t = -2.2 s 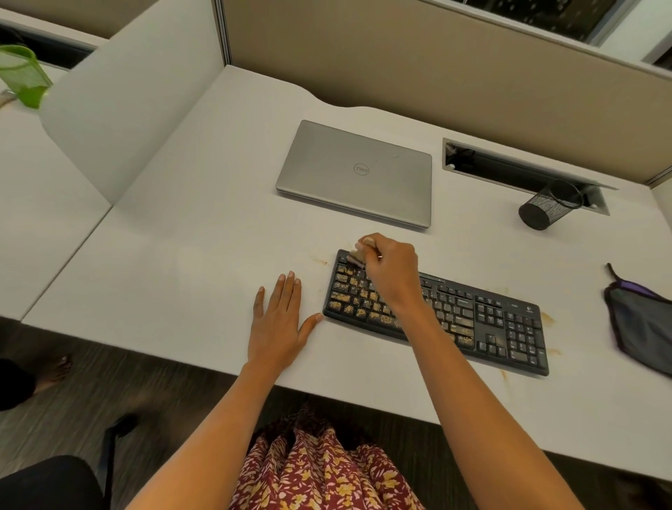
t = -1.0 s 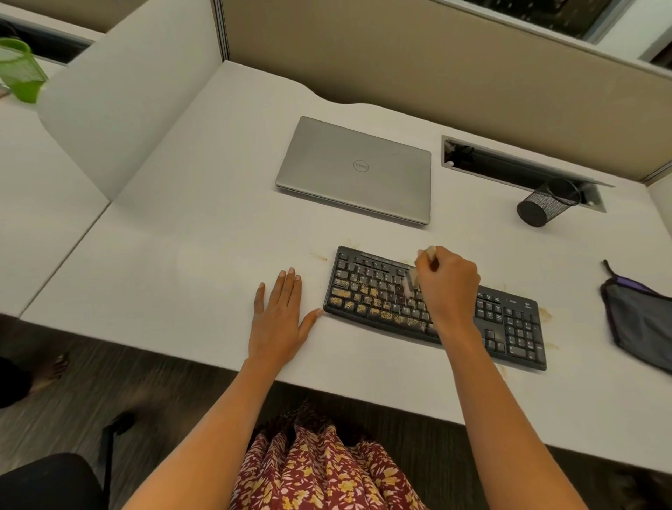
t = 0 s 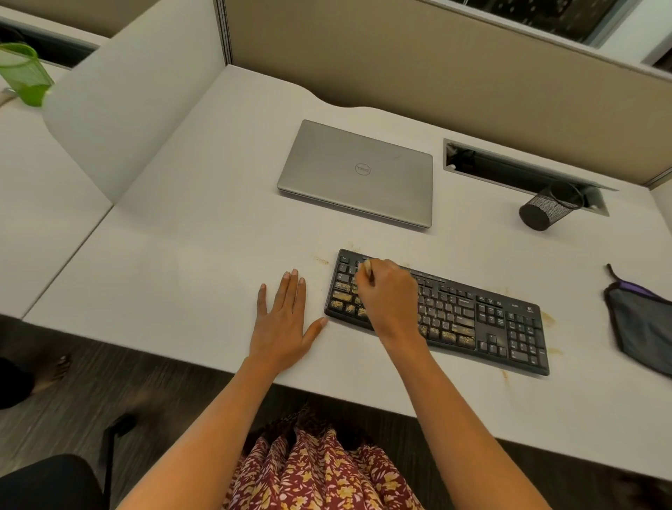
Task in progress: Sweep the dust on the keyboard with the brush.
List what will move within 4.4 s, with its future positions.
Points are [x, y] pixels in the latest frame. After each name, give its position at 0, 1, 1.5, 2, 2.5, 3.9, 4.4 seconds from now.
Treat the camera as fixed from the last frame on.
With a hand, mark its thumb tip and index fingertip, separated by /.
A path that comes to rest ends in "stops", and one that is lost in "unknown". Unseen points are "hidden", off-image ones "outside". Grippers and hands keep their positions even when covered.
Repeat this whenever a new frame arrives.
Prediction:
small wooden-handled paintbrush: [366, 271] [354, 268] [343, 287] [361, 276] [352, 285] [379, 318] [362, 303]
left hand: [321, 316]/[297, 279] [328, 323]/[299, 280] [327, 323]/[297, 280] [328, 323]/[297, 279] [328, 324]/[297, 280] [345, 327]/[319, 286] [344, 327]/[320, 285]
right hand: [361, 264]/[363, 284] [362, 254]/[361, 278] [340, 281]/[342, 297] [357, 276]/[356, 277] [353, 282]/[348, 276] [380, 324]/[373, 313] [362, 308]/[355, 298]

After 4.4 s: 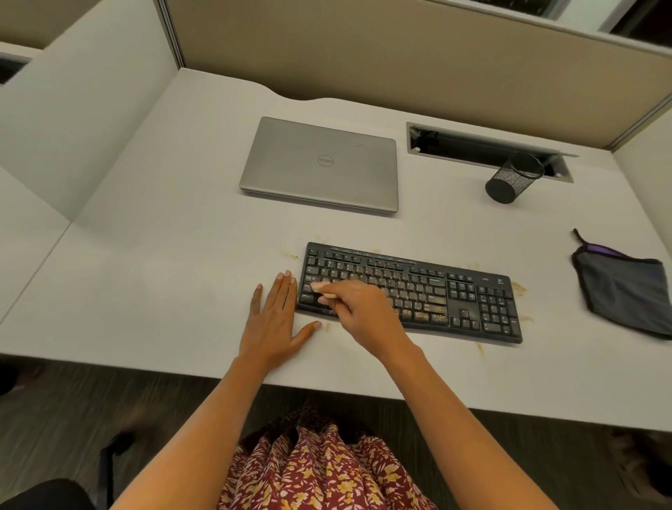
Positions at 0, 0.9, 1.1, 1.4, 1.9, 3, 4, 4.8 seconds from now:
small wooden-handled paintbrush: [327, 292] [363, 301] [365, 306] [370, 288] [363, 313] [301, 304] [306, 286] [328, 328]
left hand: [316, 319]/[290, 281] [314, 322]/[289, 284] [314, 323]/[289, 284] [314, 324]/[289, 284] [313, 323]/[287, 284] [309, 320]/[283, 286] [316, 326]/[282, 283] [302, 316]/[291, 282]
right hand: [326, 298]/[319, 289] [366, 308]/[359, 298] [374, 303]/[366, 297] [373, 292]/[368, 283] [365, 314]/[359, 304] [309, 322]/[298, 316] [313, 298]/[301, 285] [337, 352]/[330, 334]

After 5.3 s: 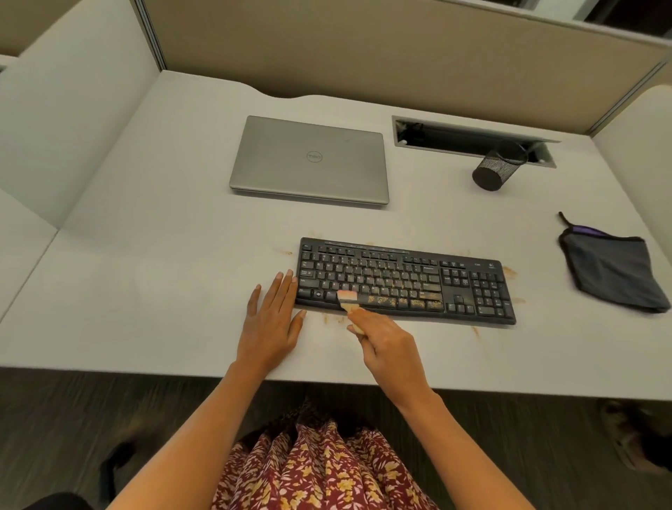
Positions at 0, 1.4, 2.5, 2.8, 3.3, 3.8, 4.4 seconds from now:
small wooden-handled paintbrush: [351, 308] [393, 295] [415, 323] [437, 295] [440, 317] [447, 311] [439, 312]
left hand: [300, 312]/[290, 280] [316, 309]/[298, 277] stops
right hand: [356, 336]/[349, 315] [398, 313]/[391, 296] [422, 346]/[419, 324] [444, 311]/[439, 291] [449, 340]/[444, 317] [450, 324]/[447, 305] [438, 330]/[436, 308]

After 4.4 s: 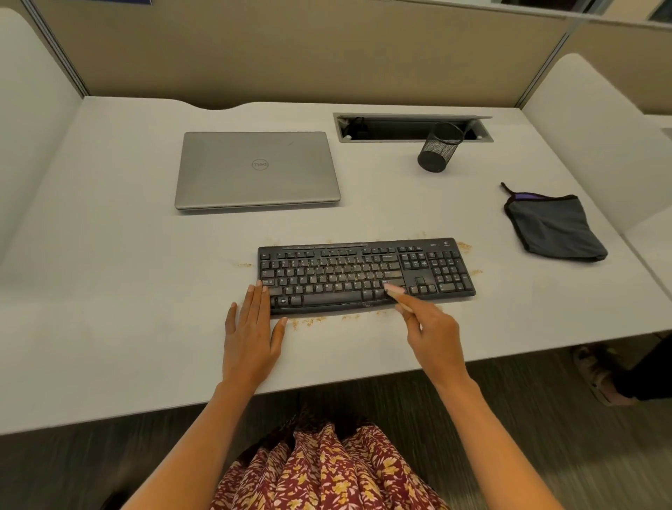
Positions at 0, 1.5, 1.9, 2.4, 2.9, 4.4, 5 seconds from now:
small wooden-handled paintbrush: [399, 298] [408, 301] [335, 315] [317, 310] [335, 289] [341, 231] [352, 244]
left hand: [280, 319]/[260, 289] [279, 318]/[259, 290] [269, 316]/[257, 289] [263, 318]/[254, 290] [272, 319]/[258, 290] stops
right hand: [400, 315]/[396, 294] [413, 310]/[408, 294] [335, 326]/[328, 310] [317, 324]/[310, 308] [341, 292]/[334, 283] [350, 214]/[349, 221] [356, 223]/[355, 230]

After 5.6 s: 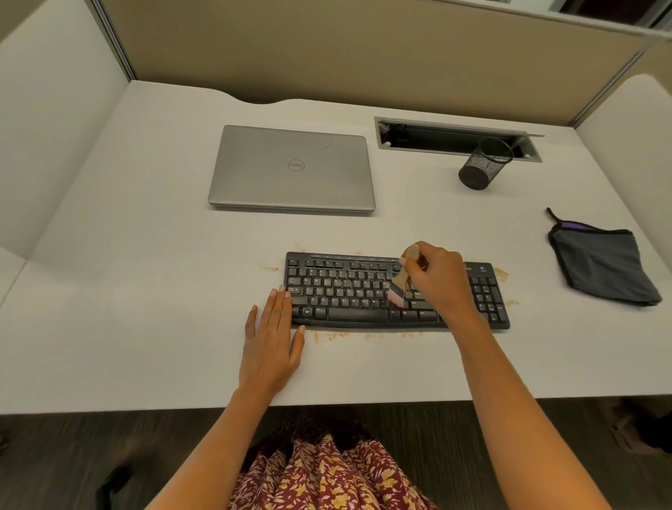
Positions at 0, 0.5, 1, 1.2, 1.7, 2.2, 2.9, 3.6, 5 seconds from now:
small wooden-handled paintbrush: [402, 278] [420, 277] [419, 259] [427, 279] [435, 262] [416, 265] [426, 257] [404, 254] [397, 252]
right hand: [406, 255]/[403, 261] [425, 254]/[423, 264] [432, 243]/[426, 247] [435, 257]/[432, 265] [448, 243]/[442, 245] [426, 253]/[420, 256] [432, 251]/[426, 249] [414, 244]/[408, 242] [403, 231]/[399, 238]

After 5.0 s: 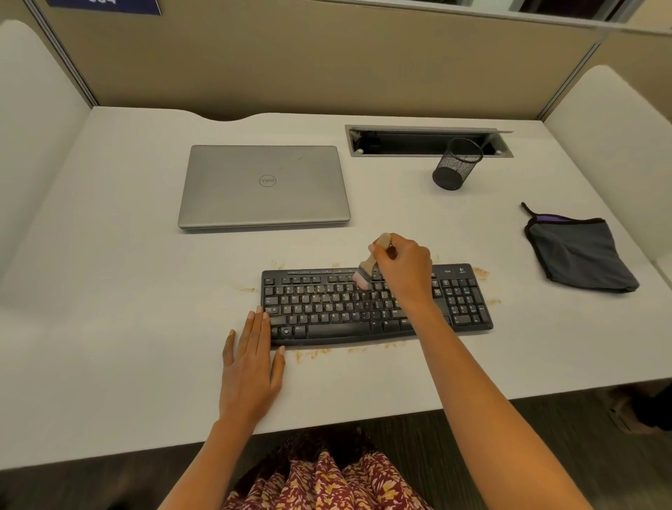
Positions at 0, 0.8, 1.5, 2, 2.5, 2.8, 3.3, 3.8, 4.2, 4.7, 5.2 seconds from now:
small wooden-handled paintbrush: [371, 263] [358, 262] [337, 274] [335, 278] [325, 285] [313, 263] [302, 275] [351, 268] [379, 275] [309, 271] [381, 267]
right hand: [375, 242]/[371, 248] [362, 241]/[358, 249] [339, 254]/[337, 259] [335, 251]/[336, 262] [321, 257]/[325, 269] [316, 244]/[315, 250] [295, 261]/[296, 267] [351, 262]/[347, 261] [366, 269]/[366, 272] [307, 266]/[304, 262] [372, 259]/[371, 260]

